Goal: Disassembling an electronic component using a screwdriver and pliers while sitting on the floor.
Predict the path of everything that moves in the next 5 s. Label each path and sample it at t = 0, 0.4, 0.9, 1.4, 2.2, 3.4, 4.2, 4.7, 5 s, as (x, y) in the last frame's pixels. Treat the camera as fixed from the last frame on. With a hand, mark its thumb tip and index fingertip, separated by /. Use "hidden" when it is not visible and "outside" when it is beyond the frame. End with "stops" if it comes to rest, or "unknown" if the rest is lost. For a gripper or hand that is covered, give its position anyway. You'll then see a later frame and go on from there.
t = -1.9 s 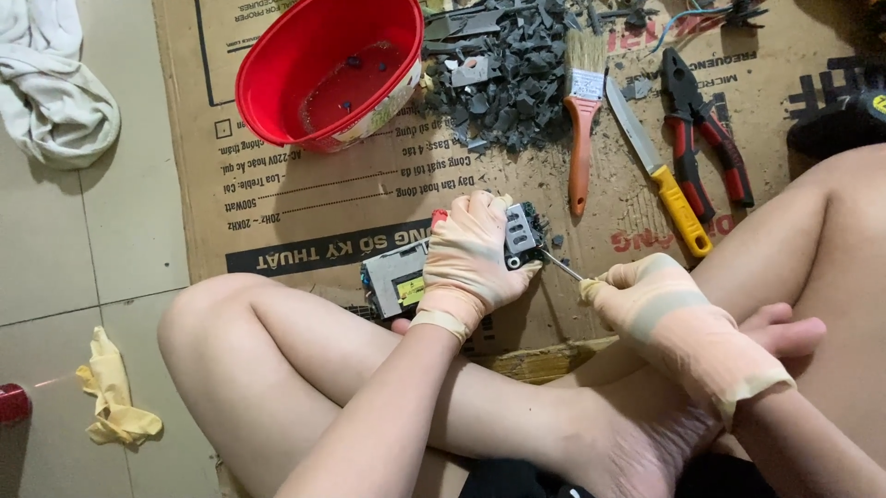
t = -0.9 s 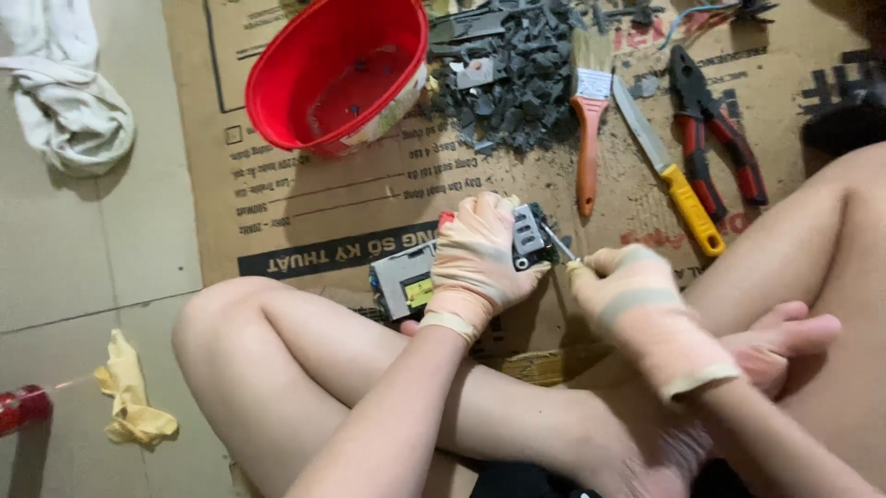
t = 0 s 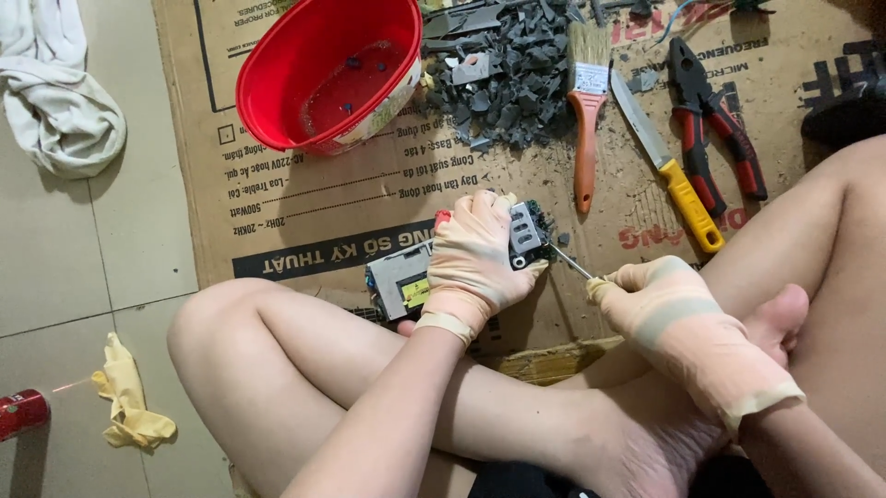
screwdriver: (590, 278) (592, 276) (594, 276) (592, 263) (603, 260) (630, 244) (602, 258) (594, 276) (588, 272)
right hand: (605, 293)/(607, 311) (604, 291)/(607, 312) (605, 288)/(605, 308) (593, 274)/(596, 294) (613, 266)/(624, 285) (647, 255)/(630, 274) (608, 260)/(625, 291) (610, 301)/(617, 296) (595, 284)/(610, 306)

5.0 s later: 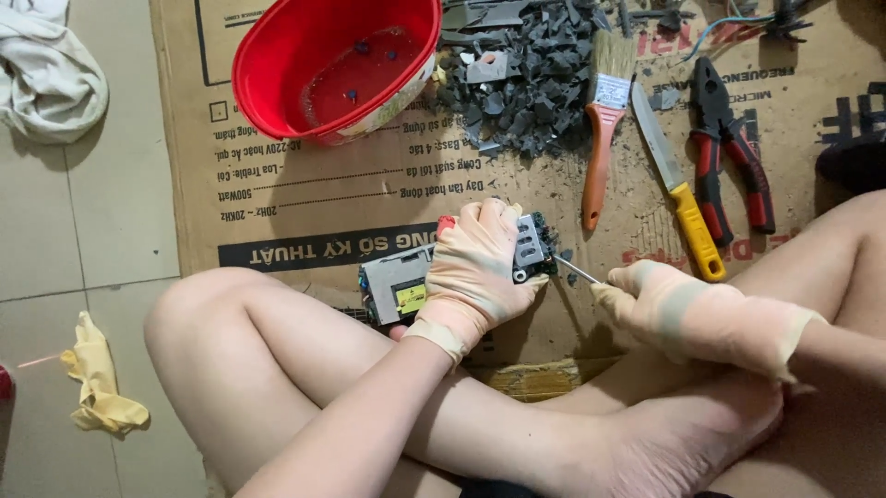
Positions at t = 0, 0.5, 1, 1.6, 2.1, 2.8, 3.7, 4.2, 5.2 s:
screwdriver: (597, 282) (593, 282) (618, 278) (584, 288) (580, 300) (571, 298) (582, 299) (573, 286) (565, 296)
right hand: (603, 296)/(616, 319) (602, 294)/(620, 317) (622, 269)/(640, 307) (586, 284)/(609, 324) (584, 303)/(600, 351) (577, 308)/(592, 348) (586, 311)/(598, 351) (572, 291)/(589, 336) (552, 304)/(576, 318)

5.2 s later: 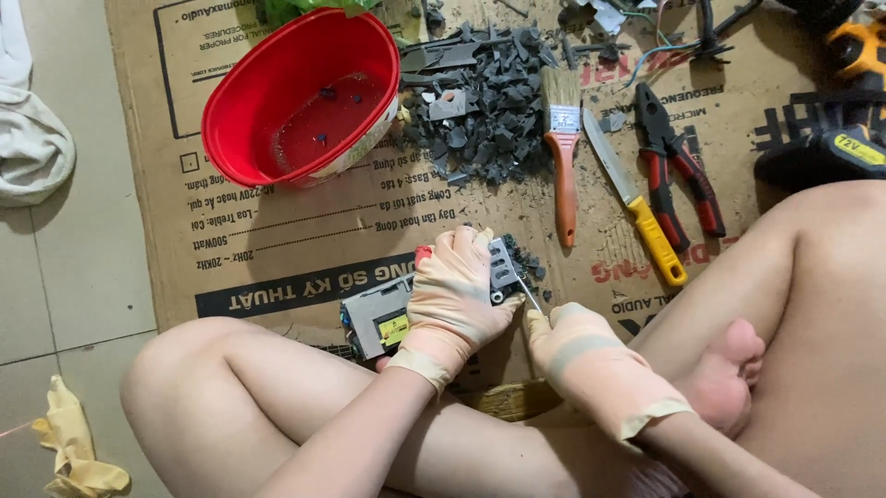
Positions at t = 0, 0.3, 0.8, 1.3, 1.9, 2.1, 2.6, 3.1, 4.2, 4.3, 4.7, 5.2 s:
screwdriver: (537, 308) (535, 312) (550, 289) (548, 301) (553, 280) (545, 291) (550, 303) (554, 289) (543, 300) (544, 301) (548, 292) (550, 294)
right hand: (525, 318)/(549, 329) (538, 326)/(555, 340) (546, 286)/(580, 308) (556, 323)/(574, 328) (554, 277)/(582, 299) (551, 306)/(569, 320) (564, 318)/(573, 339) (565, 298)/(576, 332) (538, 309)/(552, 331) (542, 314)/(559, 333) (563, 317)/(576, 328) (567, 316)/(578, 324)

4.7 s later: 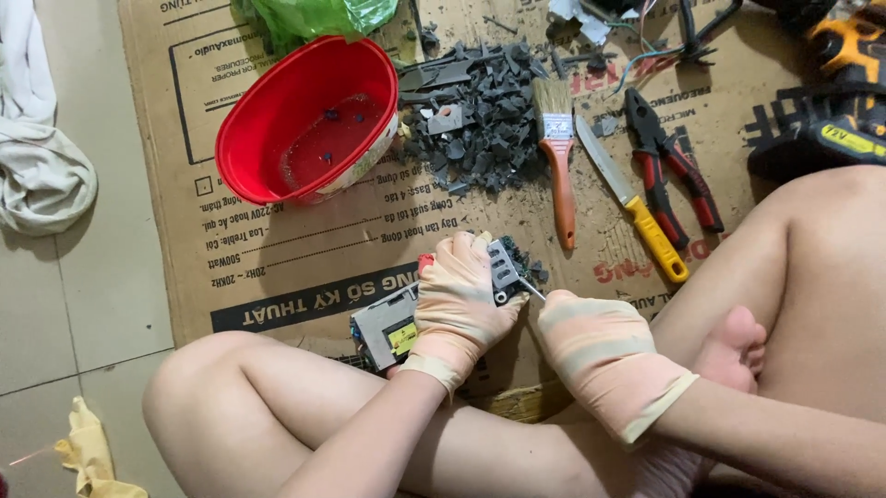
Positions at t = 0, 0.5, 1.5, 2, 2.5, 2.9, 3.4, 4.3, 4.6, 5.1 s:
screwdriver: (543, 297) (544, 298) (558, 268) (563, 272) (561, 280) (569, 274) (564, 280) (558, 282) (557, 281) (563, 275)
right hand: (558, 321)/(572, 331) (562, 319)/(573, 327) (573, 283)/(578, 277) (578, 273)/(596, 305) (567, 292)/(578, 301) (576, 293)/(583, 278) (577, 298)/(590, 288) (575, 289)/(592, 293) (581, 297)/(596, 294) (574, 284)/(600, 282)

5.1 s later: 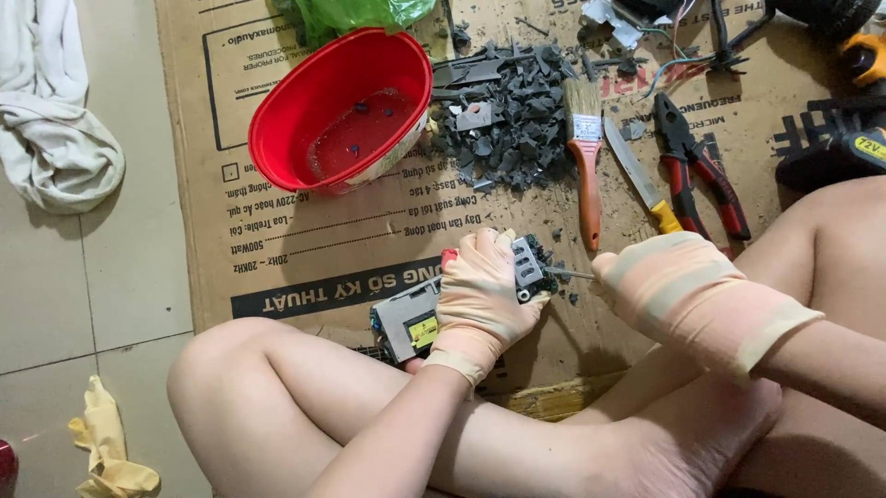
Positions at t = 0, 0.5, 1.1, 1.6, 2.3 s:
screwdriver: (590, 277) (572, 281) (561, 292) (577, 287) (598, 299)
right hand: (601, 286)/(627, 285) (593, 290)/(602, 294) (561, 288)/(579, 326) (569, 280)/(590, 300) (608, 290)/(584, 320)

